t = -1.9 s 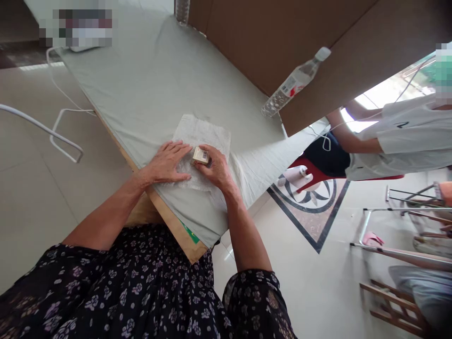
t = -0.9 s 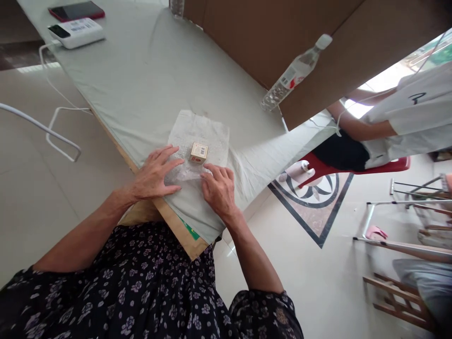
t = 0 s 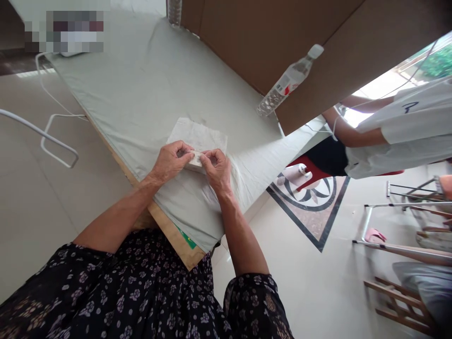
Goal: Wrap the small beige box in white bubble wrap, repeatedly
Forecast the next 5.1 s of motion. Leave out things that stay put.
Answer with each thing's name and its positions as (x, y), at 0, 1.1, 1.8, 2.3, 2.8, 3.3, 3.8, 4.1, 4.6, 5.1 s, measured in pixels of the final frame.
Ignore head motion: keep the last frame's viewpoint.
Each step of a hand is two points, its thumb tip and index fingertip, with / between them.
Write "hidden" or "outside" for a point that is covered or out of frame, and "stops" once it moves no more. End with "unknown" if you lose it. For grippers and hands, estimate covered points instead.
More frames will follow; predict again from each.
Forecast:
white bubble wrap sheet: (198, 146) (197, 148) (195, 148) (197, 146) (206, 147) (208, 154) (206, 150) (204, 147) stops
left hand: (193, 154)/(190, 155) (194, 157)/(190, 157) (171, 153)/(162, 144) (175, 155)/(169, 158) (189, 162)/(194, 163) (195, 165)/(197, 159) (198, 164)/(200, 160) (199, 164)/(201, 161) (199, 163)/(202, 147) (198, 163)/(200, 146)
right hand: (201, 154)/(204, 159) (196, 166)/(190, 165) (190, 165)/(186, 162) (191, 163)/(187, 160) (199, 170)/(191, 169) (214, 169)/(227, 160) (211, 161)/(222, 144) (203, 156)/(214, 141) (207, 167)/(197, 145) (210, 170)/(198, 144)

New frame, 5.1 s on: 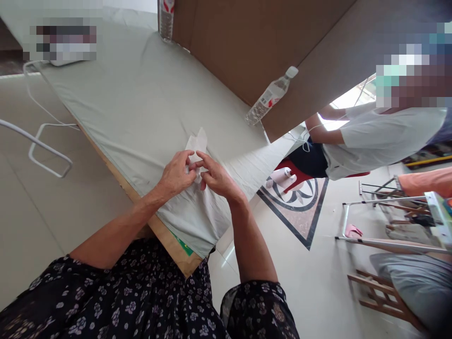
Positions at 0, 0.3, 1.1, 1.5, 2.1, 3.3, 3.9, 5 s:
white bubble wrap sheet: (196, 153) (196, 154) (195, 151) (195, 150) (194, 157) (192, 164) stops
left hand: (192, 169)/(194, 154) (190, 171)/(196, 153) (190, 171)/(199, 166) (190, 170)/(199, 164) (189, 169)/(186, 155) (194, 169)/(192, 165) (197, 168)/(197, 160) (194, 171)/(198, 162)
right hand: (204, 176)/(192, 151) (207, 159)/(210, 149) (195, 152)/(204, 155) (194, 138)/(195, 144) (196, 147)/(193, 152) (196, 163)/(194, 172) (193, 165)/(189, 163) (196, 165)/(192, 164)

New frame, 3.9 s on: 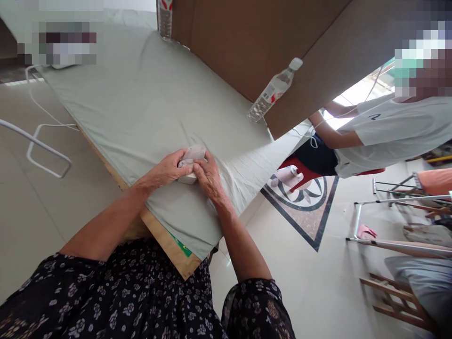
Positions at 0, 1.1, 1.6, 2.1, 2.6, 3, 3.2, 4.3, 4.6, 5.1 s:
white bubble wrap sheet: (191, 164) (192, 164) (191, 164) (191, 165) (191, 167) (190, 166) (194, 168) (188, 175) stops
left hand: (196, 168)/(197, 160) (193, 171)/(198, 162) (195, 171)/(196, 164) (197, 171)/(199, 163) (196, 172)/(193, 169) (196, 172)/(195, 168) (195, 173)/(194, 169) (188, 173)/(192, 163) (190, 173)/(192, 157) (189, 171)/(193, 158)
right hand: (193, 165)/(190, 163) (195, 165)/(192, 164) (191, 162)/(191, 163) (195, 164)/(195, 165) (195, 167)/(193, 167) (192, 168)/(191, 167) (197, 175)/(202, 158) (190, 170)/(192, 159) (190, 164)/(193, 155) (191, 165)/(195, 156)

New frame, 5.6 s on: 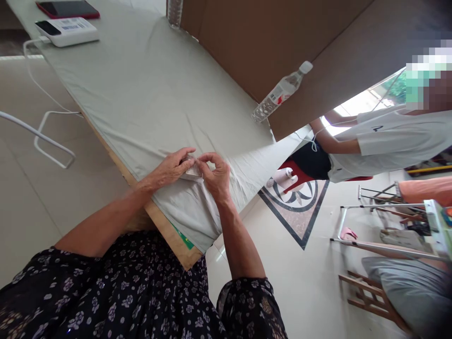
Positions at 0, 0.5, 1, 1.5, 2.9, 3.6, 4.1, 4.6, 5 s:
small beige box: hidden hidden hidden (193, 168) (190, 169) (190, 169) (190, 169) (197, 162) (202, 152)
white bubble wrap sheet: (192, 169) (190, 170) (189, 170) (193, 168) (189, 170) (189, 170) (189, 170) (196, 165) (200, 154)
left hand: (194, 160)/(197, 151) (190, 160)/(193, 151) (189, 158)/(192, 150) (190, 159)/(192, 150) (172, 155)/(182, 143) (170, 173)/(170, 156) (170, 182)/(175, 155) (188, 171)/(196, 138) (194, 160)/(200, 134)
right hand: (199, 159)/(198, 163) (193, 177)/(186, 170) (190, 177)/(190, 166) (189, 174)/(194, 152) (206, 172)/(207, 162) (207, 182)/(208, 170) (200, 193)/(212, 167) (194, 173)/(201, 147) (202, 159)/(207, 145)

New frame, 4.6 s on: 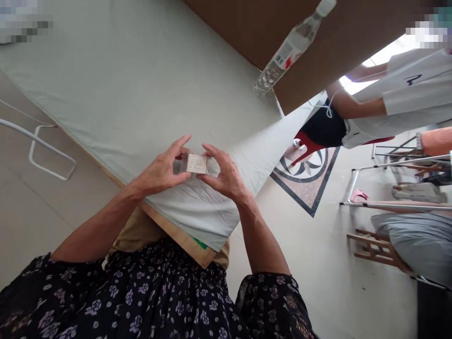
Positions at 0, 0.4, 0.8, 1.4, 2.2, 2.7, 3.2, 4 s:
small beige box: (197, 164) (200, 150) (198, 150) (197, 150) (201, 156) (200, 165) stops
white bubble wrap sheet: (197, 165) (199, 151) (197, 151) (197, 150) (206, 144) (206, 148) (208, 145) (204, 137)
left hand: (189, 173)/(191, 134) (193, 158)/(196, 126) (193, 158)/(196, 124) (195, 157)/(197, 125) (203, 161)/(199, 125) (196, 148)/(202, 135) (194, 144)/(195, 133) (174, 133)/(172, 137)
right hand: (197, 173)/(198, 143) (203, 156)/(206, 138) (205, 152)/(198, 157) (204, 150)/(201, 159) (218, 99)/(215, 104) (231, 110)/(230, 115) (224, 135)/(221, 140) (233, 126)/(232, 134)

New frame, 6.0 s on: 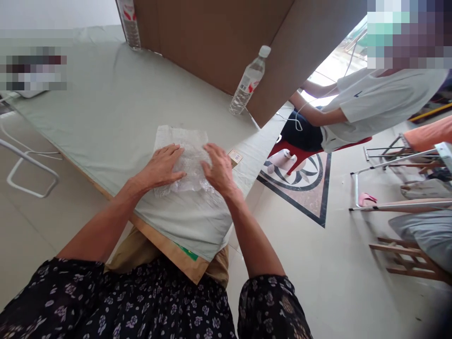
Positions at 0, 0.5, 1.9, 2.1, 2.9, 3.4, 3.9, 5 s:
small beige box: (235, 157) (235, 157) (187, 164) (186, 164) (186, 165) (186, 164) (187, 167) hidden
white bubble wrap sheet: (185, 161) (185, 161) (186, 159) (185, 159) (184, 159) (185, 151) (186, 153) (183, 154)
left hand: (183, 174)/(186, 153) (183, 182)/(184, 154) (180, 185)/(181, 154) (180, 184)/(181, 153) (176, 190)/(179, 176) (183, 159)/(179, 163) (182, 159)/(180, 162) (164, 163)/(162, 154)
right hand: (203, 161)/(201, 147) (203, 189)/(205, 175) (186, 171)/(185, 156) (186, 171)/(184, 155) (193, 179)/(192, 183) (191, 158)/(195, 163) (192, 158)/(195, 163) (184, 170)/(180, 168)

